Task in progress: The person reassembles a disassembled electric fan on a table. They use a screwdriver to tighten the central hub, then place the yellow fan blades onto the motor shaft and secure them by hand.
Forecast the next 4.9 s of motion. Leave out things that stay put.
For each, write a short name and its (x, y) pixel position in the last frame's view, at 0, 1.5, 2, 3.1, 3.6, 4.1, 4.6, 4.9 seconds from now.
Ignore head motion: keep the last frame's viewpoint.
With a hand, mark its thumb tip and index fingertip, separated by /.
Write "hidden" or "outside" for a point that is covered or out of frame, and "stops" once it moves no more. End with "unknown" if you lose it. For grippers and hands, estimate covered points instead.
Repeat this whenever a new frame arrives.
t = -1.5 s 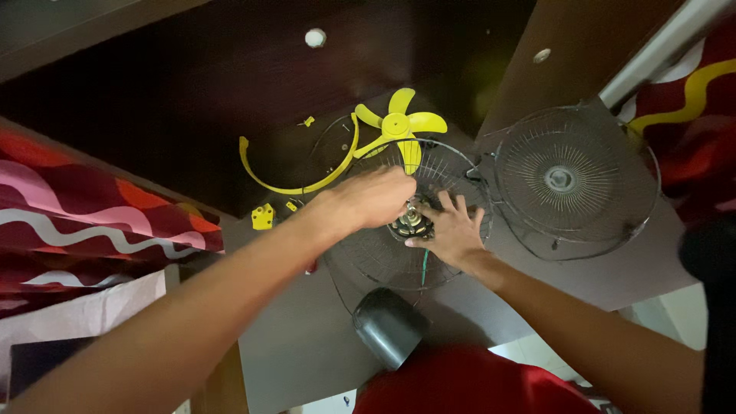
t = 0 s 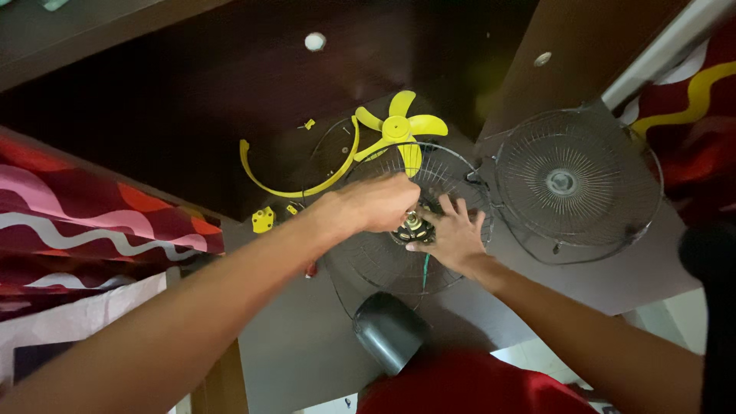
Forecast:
left hand: (395, 214)/(396, 213) (404, 218)/(408, 201) (404, 220)/(405, 205) (393, 226)/(392, 221) (391, 226)/(397, 224) (399, 207)/(382, 214) stops
right hand: (408, 253)/(417, 210) (407, 253)/(412, 208) (404, 252)/(414, 214) (402, 257)/(409, 212) (402, 257)/(411, 215) (401, 259)/(402, 203) stops

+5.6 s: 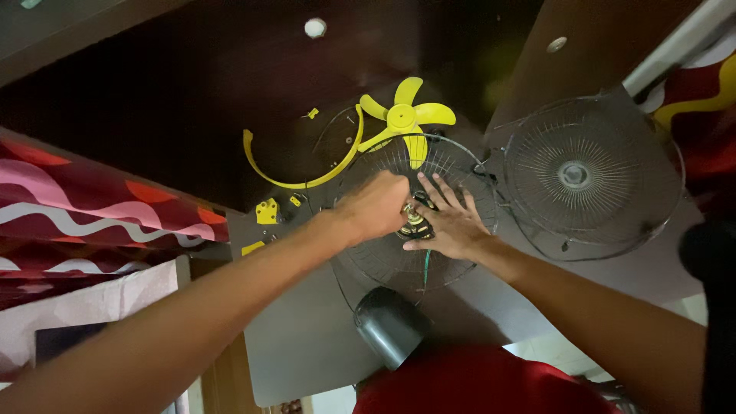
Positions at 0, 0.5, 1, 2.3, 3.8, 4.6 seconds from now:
left hand: (401, 216)/(394, 209) (401, 218)/(394, 213) (399, 212)/(398, 213) (396, 220)/(395, 209) (399, 226)/(398, 218) (399, 239)/(401, 227)

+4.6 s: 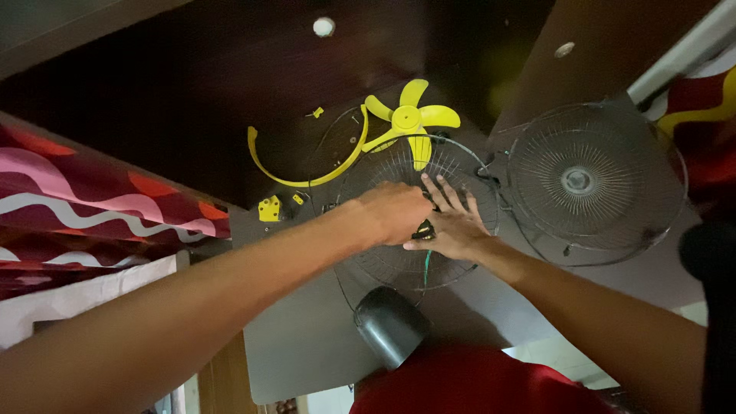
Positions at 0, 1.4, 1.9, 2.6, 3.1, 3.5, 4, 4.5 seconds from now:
left hand: (403, 238)/(405, 226) (395, 218)/(375, 227) (391, 228)/(383, 247) (389, 230)/(381, 248) (389, 227)/(382, 243) (390, 209)/(389, 222) (397, 210)/(393, 217) (394, 216)/(389, 225)
right hand: (408, 252)/(422, 207) (408, 250)/(409, 193) (407, 249)/(410, 193) (408, 250)/(409, 194) (407, 250)/(410, 194) (408, 250)/(411, 194) (408, 249)/(418, 200) (408, 249)/(411, 192)

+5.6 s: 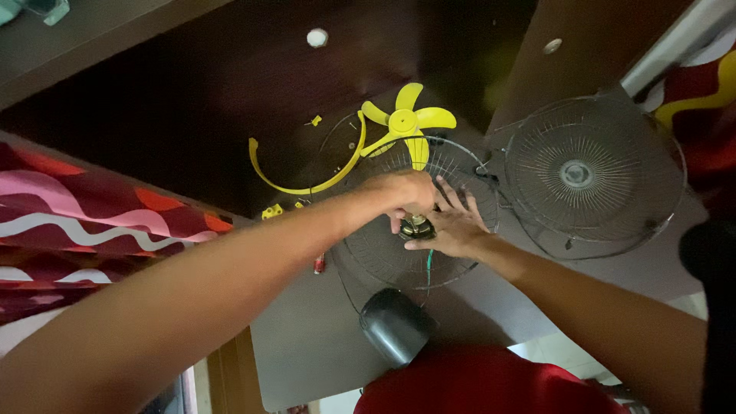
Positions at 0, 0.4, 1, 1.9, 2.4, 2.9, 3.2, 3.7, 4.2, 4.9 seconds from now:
left hand: (417, 207)/(415, 209) (414, 208)/(405, 207) (404, 212)/(406, 203) (401, 221)/(392, 219) (416, 211)/(426, 193) (406, 221)/(402, 216) (406, 226)/(402, 221) stops

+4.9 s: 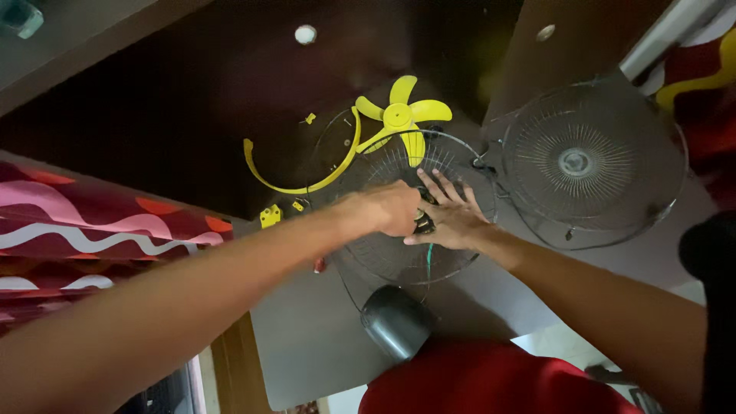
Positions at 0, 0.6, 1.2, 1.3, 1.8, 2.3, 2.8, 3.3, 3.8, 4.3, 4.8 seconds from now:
left hand: (401, 227)/(394, 221) (416, 222)/(420, 206) (403, 232)/(407, 210) (404, 234)/(412, 205) (396, 235)/(400, 222) (393, 236)/(396, 232) (396, 239)/(397, 230) (404, 219)/(396, 220) (406, 234)/(408, 214) (403, 234)/(404, 219) (406, 235)/(406, 221)
right hand: (407, 246)/(410, 192) (406, 248)/(417, 200) (400, 248)/(412, 200) (400, 249)/(417, 208) (400, 249)/(415, 200) (403, 250)/(415, 194) (406, 247)/(409, 201) (402, 246)/(410, 194) stops

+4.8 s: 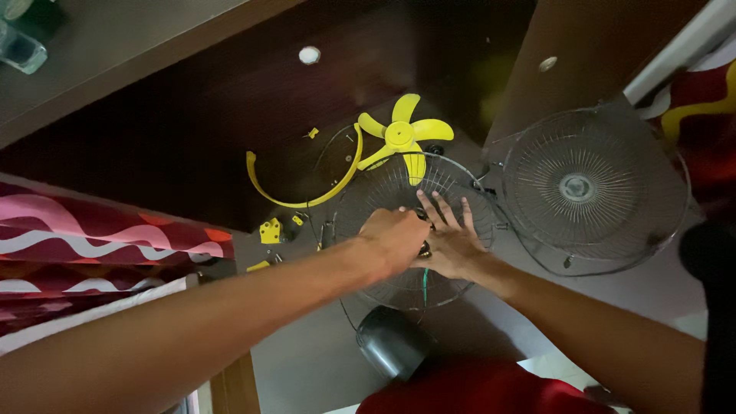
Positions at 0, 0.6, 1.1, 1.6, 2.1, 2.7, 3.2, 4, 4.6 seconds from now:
left hand: (405, 256)/(406, 242) (403, 263)/(406, 250) (403, 265)/(409, 260) (403, 249)/(400, 238) (401, 259)/(399, 245) (400, 264)/(404, 248) (394, 262)/(404, 252) (408, 255)/(410, 235) (398, 267)/(406, 246)
right hand: (407, 269)/(412, 214) (407, 265)/(404, 212) (410, 267)/(403, 213) (406, 267)/(411, 214) (407, 267)/(424, 223) (407, 270)/(410, 213) (405, 269)/(403, 212) (403, 266)/(411, 212) (408, 266)/(401, 211)

